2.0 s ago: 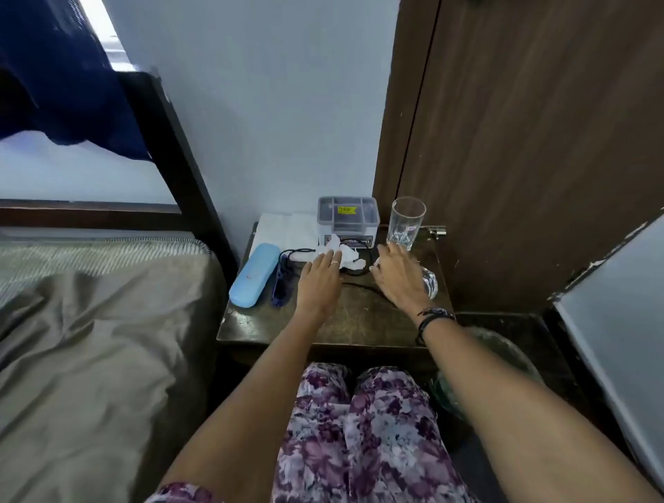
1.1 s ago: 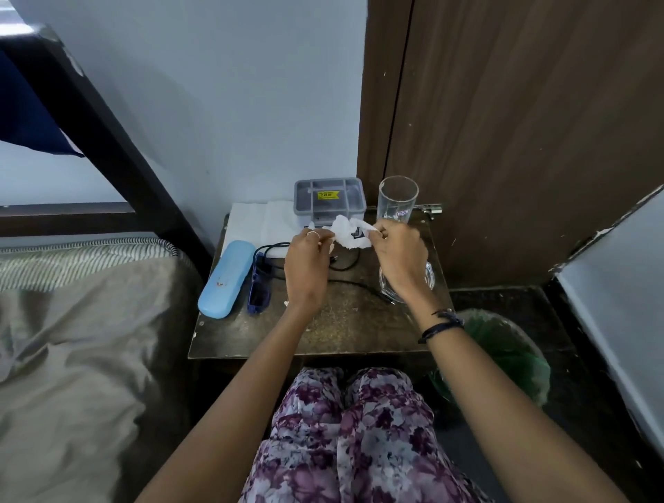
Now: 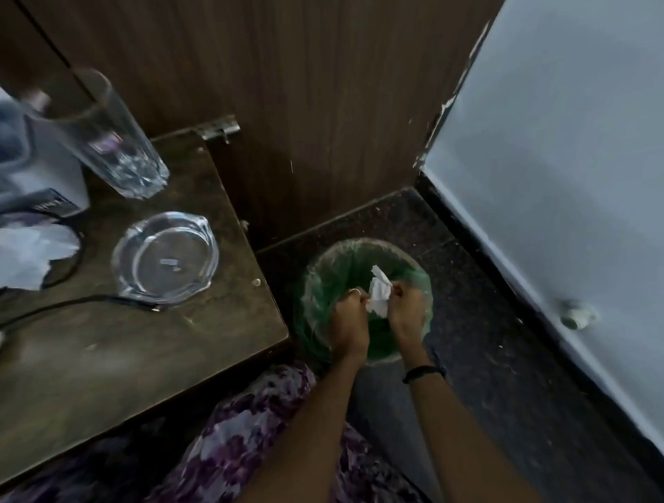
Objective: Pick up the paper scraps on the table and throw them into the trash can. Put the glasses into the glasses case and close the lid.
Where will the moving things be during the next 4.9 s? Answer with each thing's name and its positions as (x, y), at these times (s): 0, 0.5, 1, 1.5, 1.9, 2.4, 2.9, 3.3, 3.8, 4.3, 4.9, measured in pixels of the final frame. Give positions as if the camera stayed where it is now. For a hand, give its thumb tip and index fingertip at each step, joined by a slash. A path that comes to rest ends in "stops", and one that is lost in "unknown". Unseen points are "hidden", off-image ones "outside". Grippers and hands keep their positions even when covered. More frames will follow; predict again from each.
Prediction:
twisted white paper scrap: hidden hidden outside outside outside (198, 321) (374, 301) hidden hidden hidden hidden
flat white paper scrap: (31, 254) (31, 254) (31, 254) (54, 254) (33, 255) (302, 249) (390, 294) hidden hidden hidden hidden
left hand: (360, 297)/(364, 299) (356, 302)/(363, 297) (264, 295)/(279, 268) outside outside (230, 328)/(221, 280) (365, 305)/(372, 294) (352, 322)/(364, 312) (280, 312)/(294, 295) outside outside
right hand: (389, 289)/(382, 300) (375, 308)/(369, 306) (288, 287)/(271, 276) outside outside (279, 264)/(306, 235) (386, 293)/(394, 287) (380, 307)/(377, 304) (301, 282)/(293, 281) outside outside

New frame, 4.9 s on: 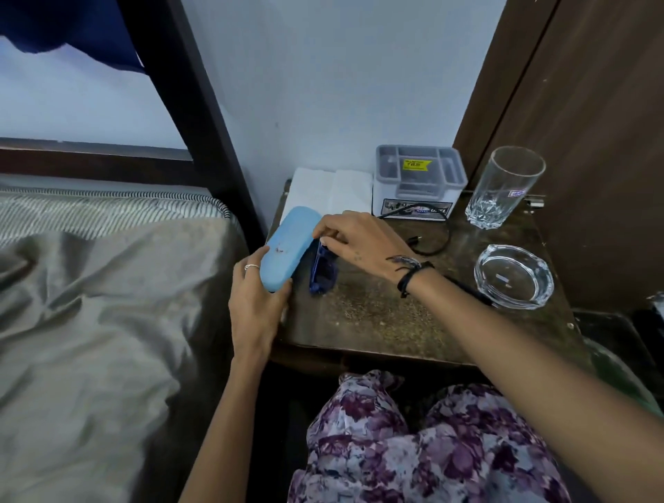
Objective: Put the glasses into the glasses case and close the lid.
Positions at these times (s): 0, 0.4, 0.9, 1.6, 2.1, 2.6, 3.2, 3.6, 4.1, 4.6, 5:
light blue glasses case: (288, 247) (359, 254) (423, 314) (414, 310) (413, 304) (423, 303) (417, 301) (419, 301) (422, 296) (418, 299) (415, 299)
blue sunglasses: (323, 270) (323, 270) (323, 270) (323, 270) (323, 270) (323, 270) (322, 269) (311, 273) (331, 232) (433, 305) (423, 316)
left hand: (287, 278)/(267, 243) (340, 290)/(337, 238) (397, 343)/(405, 299) (408, 339)/(369, 263) (403, 331)/(363, 260) (402, 334)/(372, 257) (399, 327)/(371, 272) (397, 325)/(370, 268) (399, 328)/(372, 261) stops
right hand: (326, 235)/(316, 235) (381, 255)/(375, 219) (452, 341)/(441, 293) (427, 331)/(436, 290) (427, 322)/(439, 290) (434, 250)/(438, 253) (326, 241)/(319, 248) (320, 255)/(315, 258) (336, 219)/(335, 218) (432, 272)/(437, 267) (423, 283)/(429, 280)

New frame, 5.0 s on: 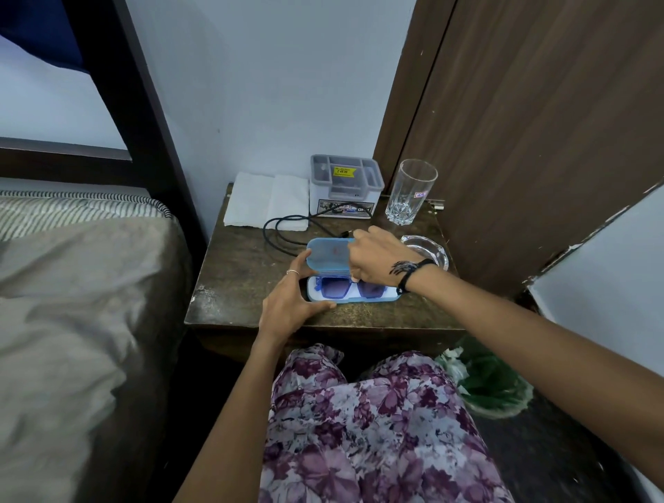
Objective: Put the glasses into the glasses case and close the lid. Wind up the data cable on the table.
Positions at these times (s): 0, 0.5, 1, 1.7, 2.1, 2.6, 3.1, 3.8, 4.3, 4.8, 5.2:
light blue glasses case: (348, 280) (352, 278) (352, 281) (348, 281) (349, 282) (348, 283) (351, 284) (356, 282) (311, 273) (231, 260) (237, 260)
left hand: (337, 302)/(308, 247) (341, 303)/(305, 245) (340, 304)/(302, 243) (343, 306)/(304, 242) (335, 302)/(320, 248) (330, 296)/(328, 260) (328, 302)/(329, 266) (341, 299)/(325, 262) (321, 292)/(284, 277) (249, 281)/(209, 271) (287, 278)/(264, 256)
right hand: (353, 264)/(358, 262) (369, 249)/(364, 235) (383, 266)/(376, 259) (377, 277)/(370, 262) (377, 285)/(370, 271) (372, 304)/(371, 268) (381, 296)/(382, 267) (380, 297)/(381, 264) (313, 270)/(332, 263) (226, 255)/(245, 248) (302, 259)/(303, 254)

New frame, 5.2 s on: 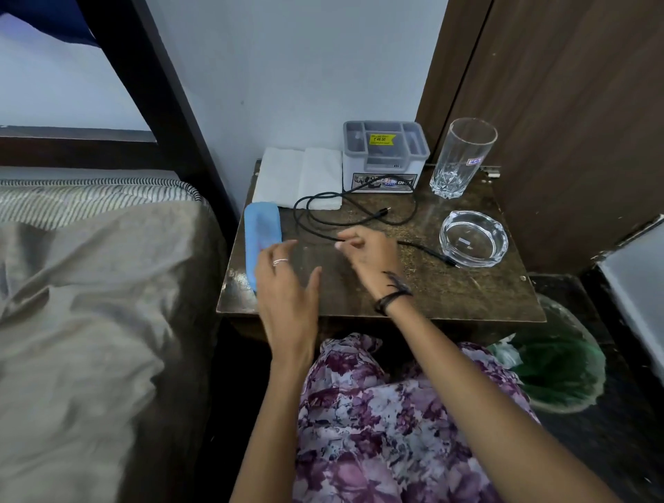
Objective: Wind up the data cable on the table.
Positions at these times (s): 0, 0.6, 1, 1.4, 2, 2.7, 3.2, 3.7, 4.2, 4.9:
black data cable: (349, 214) (347, 214) (353, 212) (353, 214) (355, 208) (377, 198) (380, 227) (378, 229) (365, 219) (373, 221)
left hand: (319, 265)/(294, 241) (367, 252)/(369, 247) (363, 253)/(359, 242) (365, 253)/(360, 250) (367, 244)/(362, 247) (364, 153)/(365, 128) (358, 199)/(373, 199) (362, 180)/(390, 171) (357, 189)/(366, 173) (376, 191)/(369, 217)
right hand: (335, 242)/(336, 236) (380, 244)/(379, 249) (370, 239)/(368, 239) (371, 252)/(369, 254) (367, 242)/(373, 232) (364, 201)/(354, 215) (380, 197)/(384, 202) (382, 189)/(370, 183) (361, 216)/(359, 221) (375, 196)/(385, 194)

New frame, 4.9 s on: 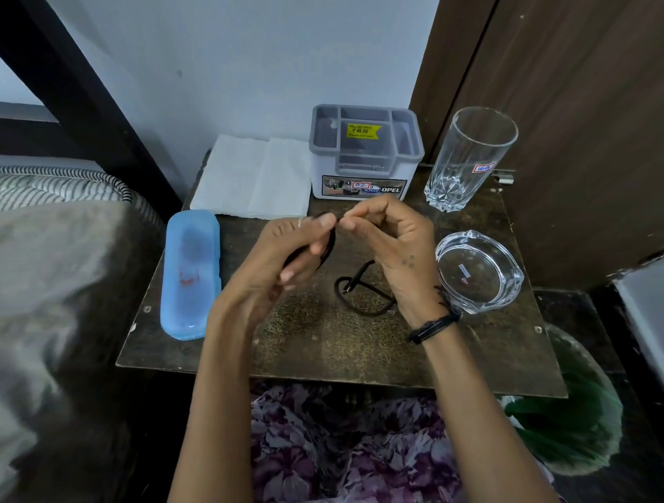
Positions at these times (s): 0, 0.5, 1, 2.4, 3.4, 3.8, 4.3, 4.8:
black data cable: (332, 254) (295, 203) (303, 203) (284, 218) (302, 199) (333, 247) (287, 205) (323, 225)
left hand: (336, 213)/(322, 251) (308, 192)/(303, 152) (319, 219)/(316, 157) (256, 176)/(272, 200) (330, 208)/(338, 175) (338, 219)/(341, 261) (282, 180)/(291, 160) (325, 226)/(346, 231)
right hand: (338, 216)/(350, 215) (308, 251)/(297, 242) (358, 235)/(369, 228) (335, 228)/(335, 227) (369, 216)/(349, 197) (389, 196)/(373, 193) (308, 259)/(300, 249) (326, 238)/(312, 230)

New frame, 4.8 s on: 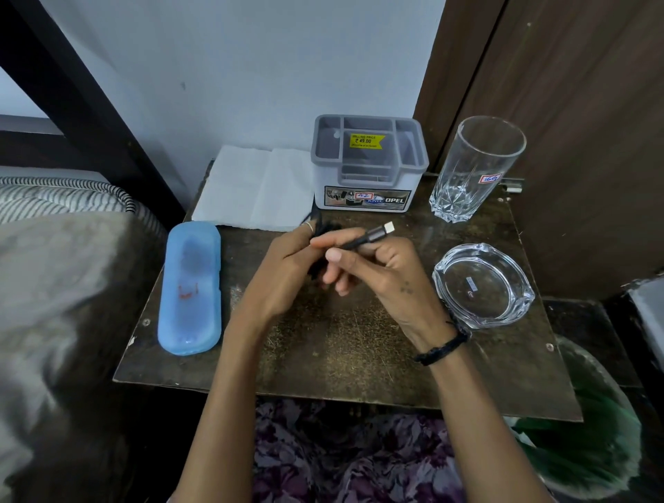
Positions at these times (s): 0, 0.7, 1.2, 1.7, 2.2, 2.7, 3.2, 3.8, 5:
black data cable: (324, 239) (347, 259) (346, 258) (344, 237) (348, 232) (340, 239) (337, 242) (335, 256) (339, 254)
left hand: (326, 239)/(347, 244) (353, 260)/(352, 258) (344, 254)/(361, 227) (328, 237)/(329, 230) (330, 240)/(338, 223) (326, 219)/(331, 227) (326, 233)/(339, 230) (335, 233)/(344, 240) (337, 262)/(350, 245)
right hand: (327, 253)/(311, 245) (358, 219)/(364, 210) (357, 225)/(343, 211) (337, 243)/(352, 207) (347, 240)/(373, 219) (347, 237)/(353, 227) (336, 252)/(335, 245) (340, 239)/(339, 227) (369, 219)/(373, 214)

